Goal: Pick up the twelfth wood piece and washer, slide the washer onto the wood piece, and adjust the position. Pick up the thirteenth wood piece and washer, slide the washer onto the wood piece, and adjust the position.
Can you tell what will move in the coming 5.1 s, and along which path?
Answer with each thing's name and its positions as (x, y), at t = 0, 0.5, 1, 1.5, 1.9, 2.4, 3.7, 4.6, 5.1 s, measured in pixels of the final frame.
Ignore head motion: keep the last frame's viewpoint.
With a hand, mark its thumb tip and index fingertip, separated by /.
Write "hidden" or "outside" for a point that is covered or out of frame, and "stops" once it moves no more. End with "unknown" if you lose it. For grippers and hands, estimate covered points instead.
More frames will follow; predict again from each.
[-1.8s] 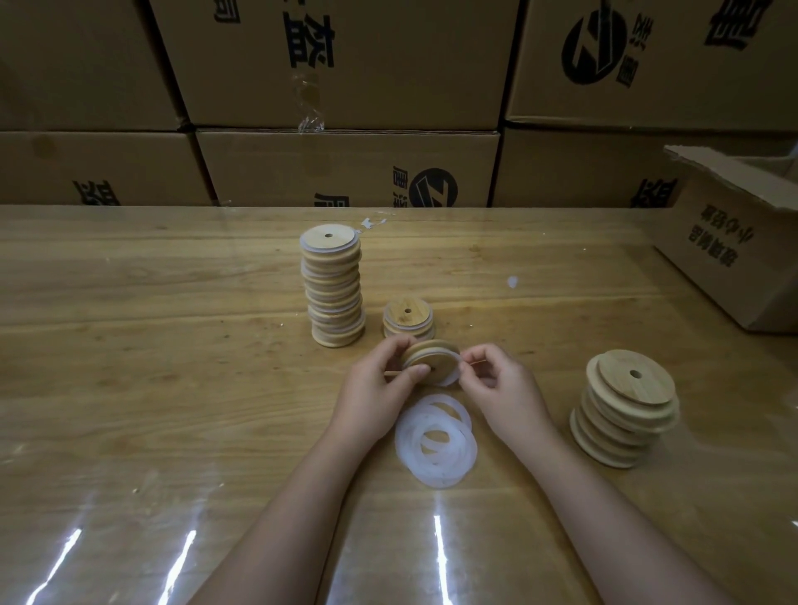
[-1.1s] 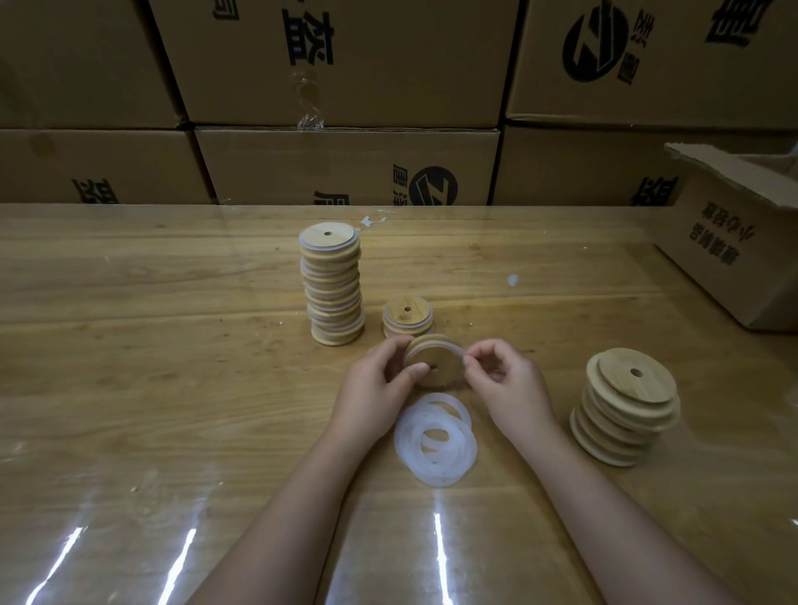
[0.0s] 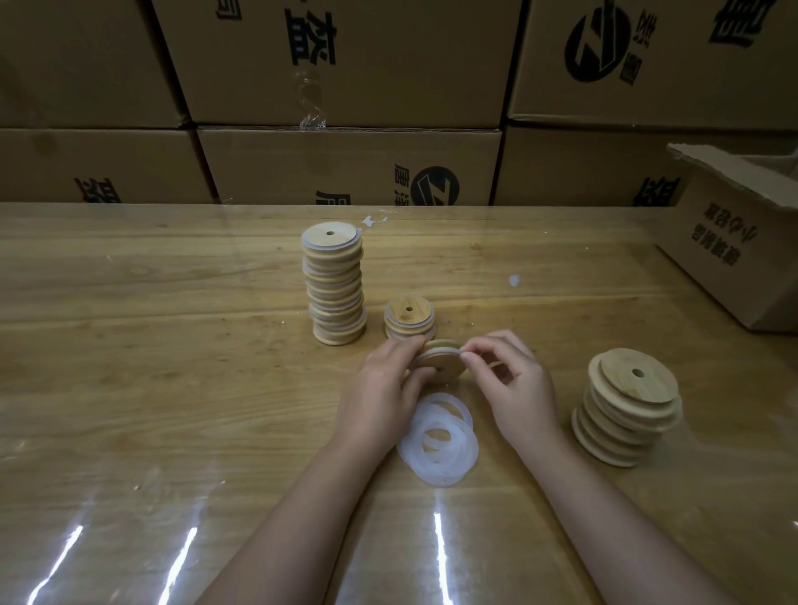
round wooden lid with hole: (439, 361) (438, 360) (429, 355) (430, 349) (419, 335) (400, 321) (407, 302) stops
translucent white ring washer: (440, 359) (439, 359) (429, 358) (430, 352) (419, 337) (400, 322) (407, 304) stops
left hand: (430, 364)/(427, 332) (429, 363)/(423, 334) (415, 347)/(408, 324) (411, 347)/(414, 332) (406, 347)/(401, 318) (393, 346)/(384, 311) (407, 362)/(400, 322) (601, 339)/(572, 345) (629, 358)/(595, 374)
right hand: (464, 356)/(458, 354) (469, 354)/(462, 356) (455, 358)/(455, 358) (456, 359)/(453, 338) (453, 363)/(447, 332) (441, 384)/(420, 344) (436, 387)/(421, 362) (457, 428)/(448, 391) unknown

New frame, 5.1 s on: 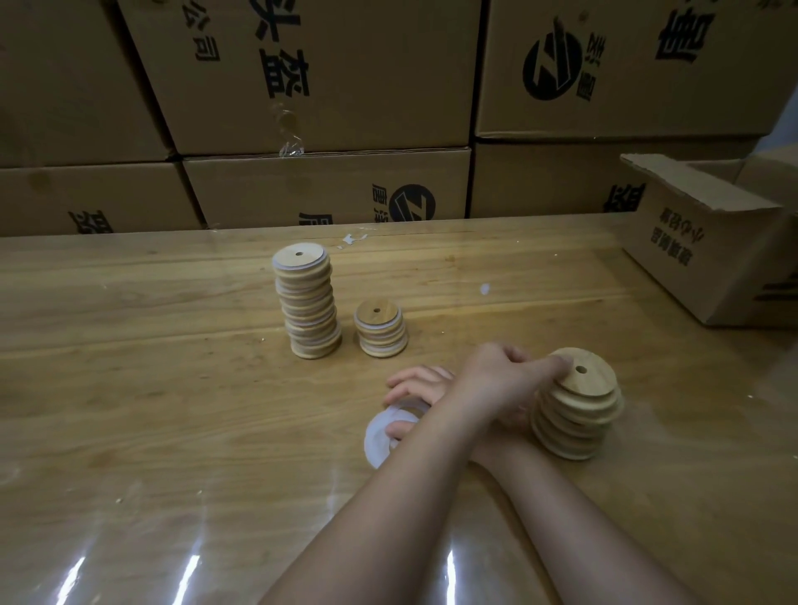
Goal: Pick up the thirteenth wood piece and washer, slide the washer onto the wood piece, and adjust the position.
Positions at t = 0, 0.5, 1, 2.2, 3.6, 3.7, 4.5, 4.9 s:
round wooden lid with hole: (581, 373) (424, 330) (376, 348) (411, 369) (410, 369) (410, 369) (407, 364) (406, 362)
left hand: (573, 357)/(544, 373) (416, 330)/(414, 341) (368, 353)/(365, 354) (407, 369)/(407, 342) (390, 360)/(391, 363) (389, 360)/(390, 363) (380, 356)/(385, 362) (379, 359)/(382, 367)

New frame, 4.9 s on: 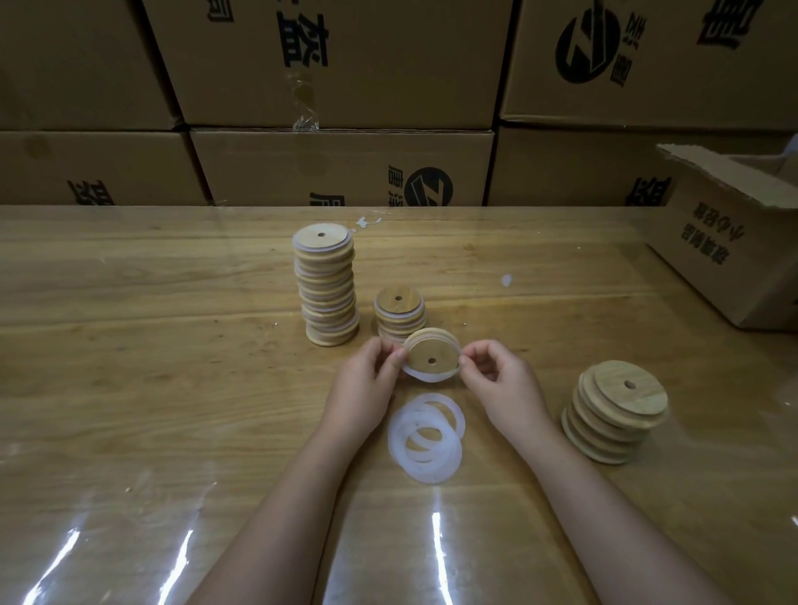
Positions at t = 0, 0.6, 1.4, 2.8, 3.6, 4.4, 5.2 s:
round wooden lid with hole: (431, 354) (427, 354) (416, 364) (425, 362) stops
translucent white ring washer: (431, 361) (427, 360) (420, 379) (433, 368) (430, 364) stops
left hand: (402, 350)/(405, 359) (397, 362)/(400, 361) (402, 377)/(390, 359) (430, 371)/(428, 342) (427, 366)/(425, 345) (422, 374)/(424, 346) (420, 370)/(424, 339)
right hand: (458, 360)/(458, 361) (454, 365)/(456, 366) (438, 384)/(446, 383) (457, 367)/(457, 360) (455, 365)/(456, 362) (457, 365)/(456, 363) (460, 358)/(455, 356)

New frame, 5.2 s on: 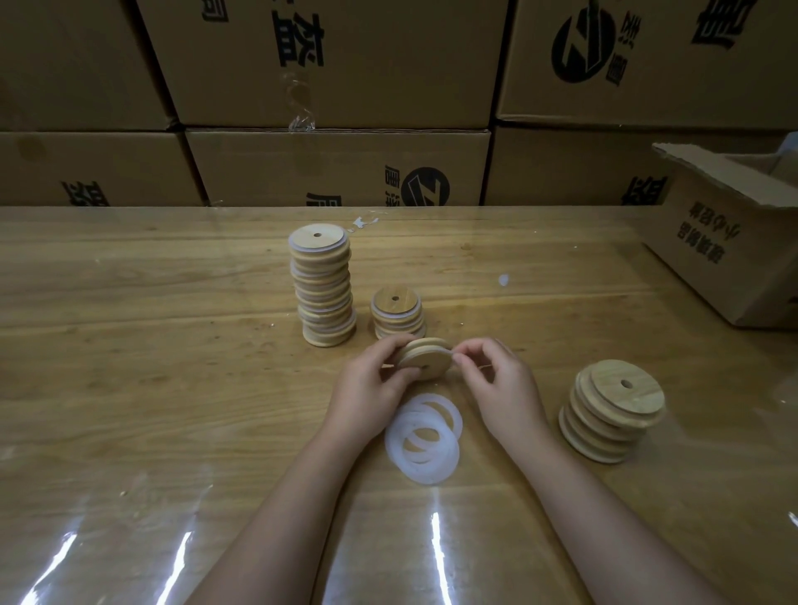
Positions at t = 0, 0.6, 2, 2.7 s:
round wooden lid with hole: (424, 358) (427, 355) (388, 320) (398, 294)
translucent white ring washer: (429, 359) (430, 355) (388, 322) (398, 297)
left hand: (417, 370)/(421, 339) (419, 369)/(421, 333) (382, 329)/(364, 317) (383, 339)/(364, 309)
right hand: (457, 358)/(452, 356) (460, 360)/(454, 356) (436, 365)/(438, 338) (434, 371)/(429, 347)

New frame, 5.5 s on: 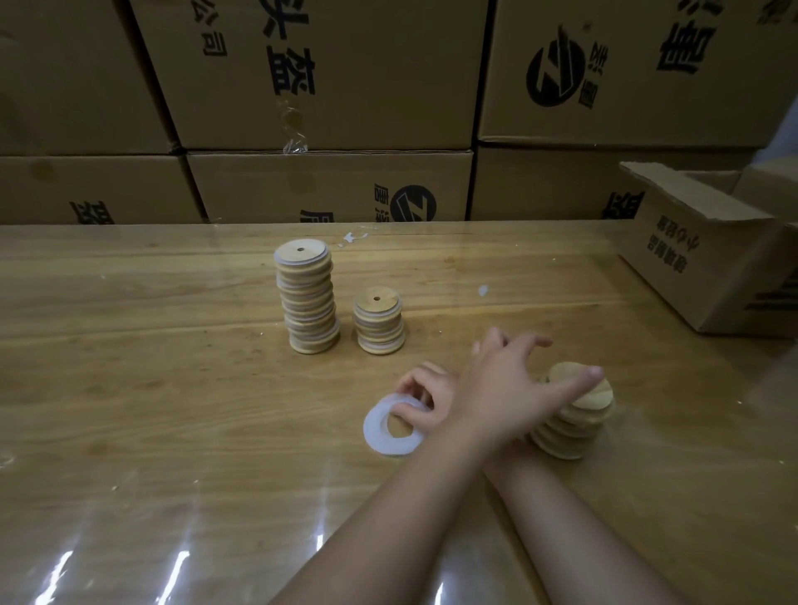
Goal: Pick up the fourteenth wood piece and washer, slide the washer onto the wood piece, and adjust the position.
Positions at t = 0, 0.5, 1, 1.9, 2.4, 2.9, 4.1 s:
round wooden lid with hole: (580, 387) (501, 358) (430, 332) (389, 345) (398, 352) (415, 360) (413, 362)
translucent white ring washer: hidden hidden hidden (402, 396) (406, 387) (418, 373) (413, 364)

